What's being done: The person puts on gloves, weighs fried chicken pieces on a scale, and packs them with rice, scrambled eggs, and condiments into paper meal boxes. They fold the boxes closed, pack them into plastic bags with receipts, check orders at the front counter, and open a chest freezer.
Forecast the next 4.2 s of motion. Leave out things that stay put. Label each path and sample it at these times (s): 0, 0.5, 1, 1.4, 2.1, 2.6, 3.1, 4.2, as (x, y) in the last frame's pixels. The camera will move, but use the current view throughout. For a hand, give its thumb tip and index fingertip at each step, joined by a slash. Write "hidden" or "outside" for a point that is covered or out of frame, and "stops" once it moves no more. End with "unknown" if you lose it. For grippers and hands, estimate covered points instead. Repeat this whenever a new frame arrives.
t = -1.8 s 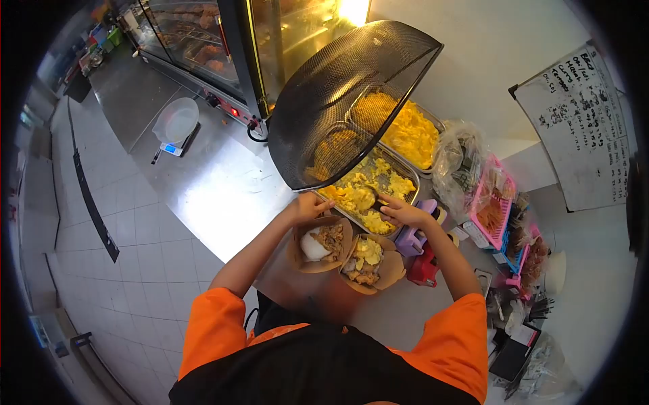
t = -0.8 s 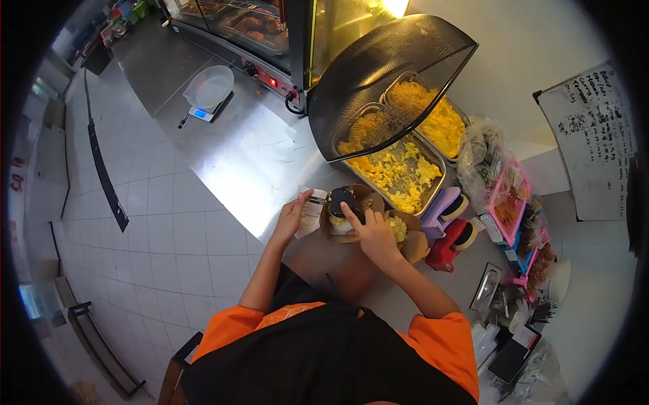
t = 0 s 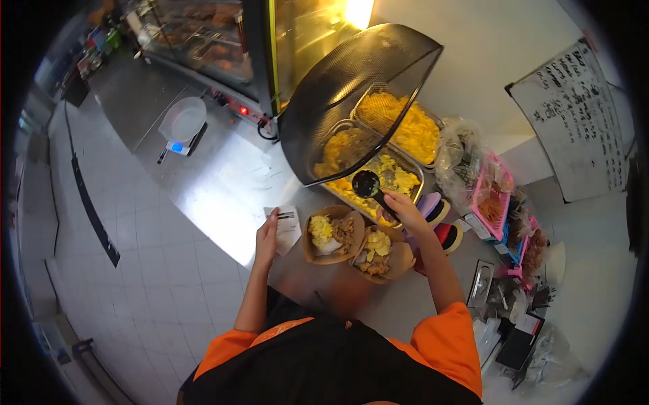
paper order receipt: (285, 228) (261, 207) (306, 213) (324, 215) (309, 267) (325, 266) (288, 275) (276, 254)
clear packet of green garnish: hidden hidden hidden hidden (450, 150) (486, 172) (388, 243) (480, 321)
left hand: (273, 216)/(280, 211) (248, 212)/(245, 194) (284, 239)/(274, 193) (308, 235)/(296, 194) (286, 293)/(280, 248) (302, 294)/(297, 243) (257, 293)/(269, 247) (229, 269)/(274, 210)
right hand: (384, 195)/(376, 191) (436, 157)/(435, 154) (458, 165)/(459, 162) (458, 165)/(458, 164) (450, 160)/(453, 159) (499, 185)/(496, 186) (410, 254)/(406, 252) (346, 270)/(351, 265)

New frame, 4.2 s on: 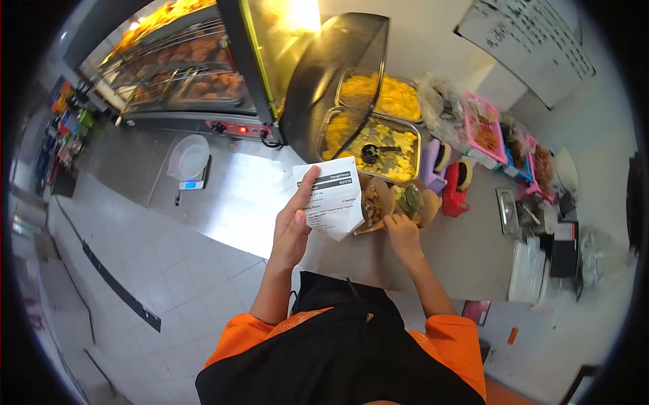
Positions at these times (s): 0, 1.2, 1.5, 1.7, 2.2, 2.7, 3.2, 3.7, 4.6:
brown paper meal box: (373, 206) (473, 248) (495, 234) (493, 234) (493, 234) (493, 234) (493, 234) (493, 234) (501, 228)
paper order receipt: (331, 196) (464, 230) (456, 231) (431, 233) (434, 231) (434, 230) (434, 231) (439, 233) (531, 282)
clear packet of brown sauce: hidden hidden hidden hidden (526, 159) (532, 160) (555, 191) (530, 242) (537, 245)
left hand: (299, 213)/(314, 171) (470, 243)/(459, 227) (455, 234)/(442, 224) (430, 238)/(415, 230) (436, 236)/(421, 228) (435, 234)/(421, 227) (434, 236)/(421, 229) (440, 237)/(427, 227) (530, 243)/(534, 226)
right hand: (385, 228)/(388, 222) (489, 270)/(493, 267) (516, 248)/(519, 244) (536, 192)/(535, 187) (528, 173)/(526, 170) (541, 156)/(541, 153) (564, 181)/(561, 183) (542, 236)/(541, 234) (533, 286)/(539, 281)

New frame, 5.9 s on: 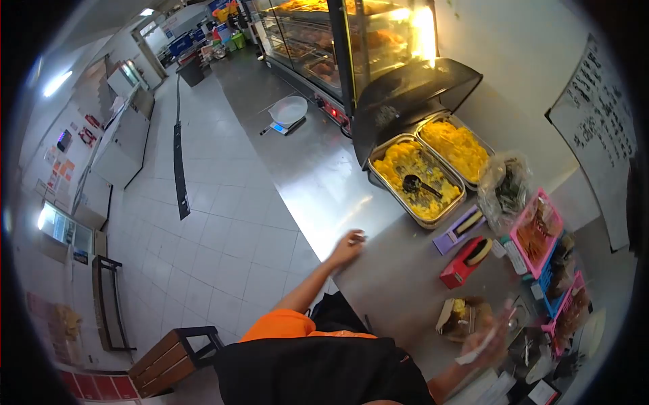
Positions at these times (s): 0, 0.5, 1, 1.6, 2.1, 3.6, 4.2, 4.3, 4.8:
brown paper meal box: (458, 319) (458, 319) (458, 319) (458, 319) (458, 319) (459, 317) (418, 328) stops
paper order receipt: (479, 346) (367, 243) (371, 240) (372, 239) hidden (378, 248) stops
black pen: (265, 131) (264, 126) (288, 157) (338, 223) (339, 230) (368, 232) stops
left hand: (362, 246)/(363, 231) (267, 132)/(264, 124) (267, 161)/(269, 158) (353, 224)/(354, 226) (353, 232)/(356, 233) (459, 296)/(463, 302) (421, 313)/(429, 310) (413, 315)/(426, 318) (420, 324)/(423, 305)
right hand: (486, 337)/(506, 310) (362, 251)/(383, 238) (365, 249)/(386, 239) (357, 249)/(388, 238) unknown

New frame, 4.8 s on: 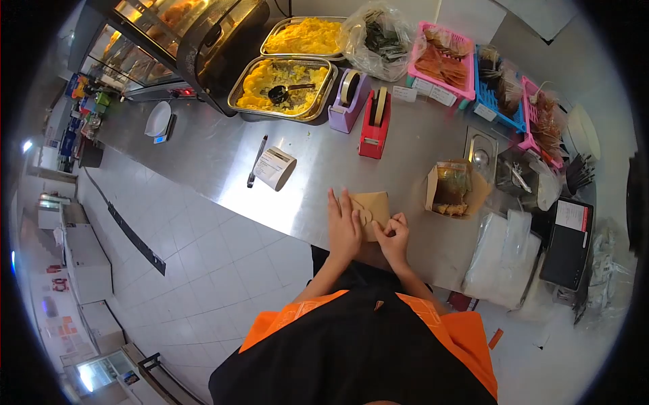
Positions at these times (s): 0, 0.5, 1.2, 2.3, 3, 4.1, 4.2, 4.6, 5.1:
brown paper meal box: (368, 216) (370, 221) (367, 222) (368, 211) (370, 191) stops
brown paper meal box: (455, 189) (455, 189) (455, 189) (455, 189) (453, 212) (436, 251) (436, 254) (432, 253) (429, 252)
clear packet of brown sauce: (451, 184) (451, 184) (451, 184) (451, 184) (453, 206) hidden hidden hidden hidden
left hand: (357, 211)/(345, 190) (366, 215)/(357, 208) (369, 212)/(362, 208) (368, 212)/(364, 203) (433, 216)/(440, 194) (421, 231)/(429, 219) (426, 245)/(431, 219) (437, 233)/(437, 227) (438, 238)/(426, 235)
right hand: (374, 224)/(388, 235) (371, 208)/(375, 199) (370, 200)/(370, 194) (380, 190)/(381, 187) (476, 219)/(470, 218) (448, 257)/(448, 253) (442, 258)/(443, 256) (442, 253)/(448, 247) (433, 247)/(439, 242)

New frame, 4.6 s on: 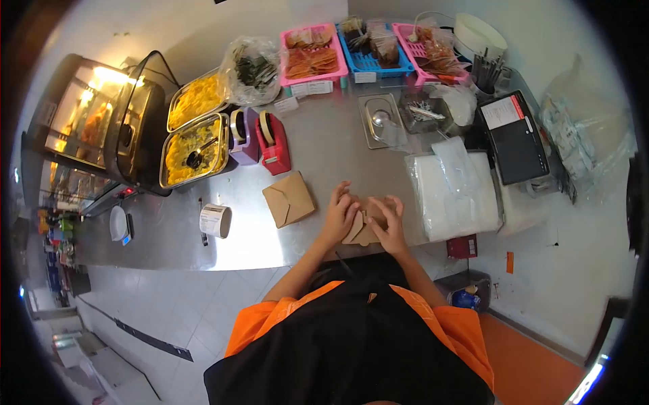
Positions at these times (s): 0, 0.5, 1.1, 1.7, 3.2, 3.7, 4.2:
brown paper meal box: (363, 223) (362, 223) (367, 222) (361, 223) (363, 222) (345, 217) (348, 218)
paper order receipt: (215, 221) (215, 221) (215, 221) (215, 221) (215, 221) (218, 222) (354, 217)
left hand: (358, 204)/(356, 199) (363, 207)/(351, 211) (347, 202)/(342, 209) (360, 207)/(353, 210) (359, 212)/(363, 199) (207, 220)/(199, 212) (268, 159)/(259, 156)
right hand: (371, 218)/(375, 210) (363, 217)/(366, 211) (400, 200)/(386, 203) (365, 230)/(369, 203) (365, 211)/(366, 203) (350, 208)/(355, 188) (357, 222)/(360, 199)

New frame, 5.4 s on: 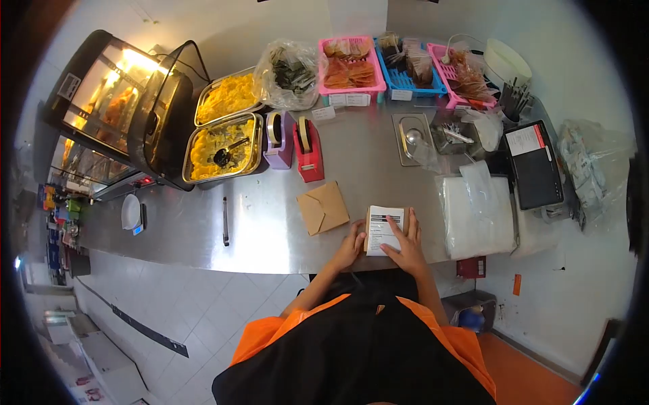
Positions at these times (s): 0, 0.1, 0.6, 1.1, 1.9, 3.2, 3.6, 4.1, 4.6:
brown paper meal box: (323, 209) (323, 209) (323, 209) (323, 209) (330, 205) (374, 207) stops
brown paper meal box: (387, 231) (387, 231) (387, 231) (385, 232) (385, 231) (416, 200) stops
paper order receipt: (384, 231) (385, 231) (385, 231) (385, 232) (386, 231) (411, 202) stops
left hand: (366, 236)/(363, 222) (357, 243)/(361, 233) (312, 176)/(314, 178) (357, 208)/(369, 187) (332, 232)/(331, 186) (514, 192)/(516, 176) (545, 165)/(540, 150) (517, 161)/(511, 148) (490, 245)/(492, 221)
right hand: (384, 246)/(391, 218) (385, 245)/(393, 217) (385, 243)/(402, 213) (396, 236)/(414, 212) (383, 255)/(411, 214) (480, 239)/(480, 237) (485, 241)/(486, 238) (487, 243)/(487, 236) (502, 231)/(501, 231)

